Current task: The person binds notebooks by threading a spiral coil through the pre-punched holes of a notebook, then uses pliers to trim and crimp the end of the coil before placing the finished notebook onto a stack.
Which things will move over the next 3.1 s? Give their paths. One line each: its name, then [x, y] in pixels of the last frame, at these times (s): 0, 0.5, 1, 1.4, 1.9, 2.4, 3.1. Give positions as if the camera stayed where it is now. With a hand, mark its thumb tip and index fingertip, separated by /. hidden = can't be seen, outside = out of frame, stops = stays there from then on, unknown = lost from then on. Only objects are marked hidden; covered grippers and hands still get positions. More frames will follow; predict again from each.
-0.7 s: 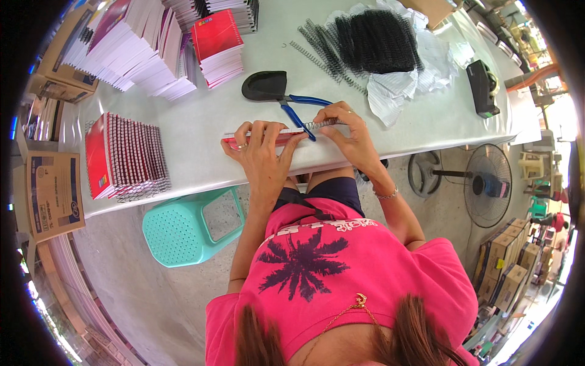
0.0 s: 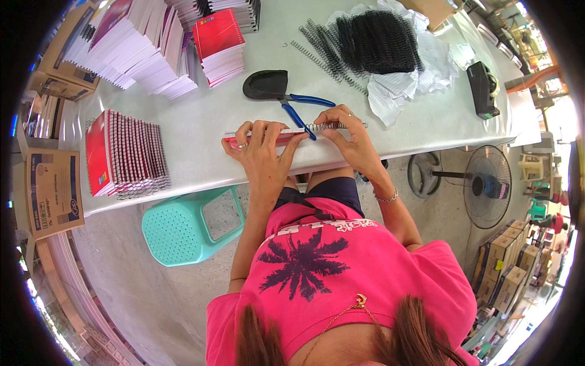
red notebook: [263, 139] [263, 139] [265, 138] [267, 138] [265, 141] [245, 151] [237, 155]
black spiral coil: [335, 126] [335, 128] [337, 127] [341, 124] [334, 127] [314, 139] [310, 144]
blue-handled pliers: [301, 108] [301, 108] [301, 108] [301, 108] [299, 108] [330, 116] [330, 116]
left hand: [303, 138]/[281, 131] [303, 138]/[282, 132] [300, 137]/[283, 129] [288, 135]/[268, 119] [276, 141]/[247, 135] [256, 153]/[228, 145] [247, 154]/[220, 143]
right hand: [323, 134]/[319, 123] [318, 136]/[314, 126] [314, 132]/[313, 127] [307, 126]/[308, 124] [309, 108]/[303, 99] [314, 79]/[299, 67] [276, 117]/[272, 98]

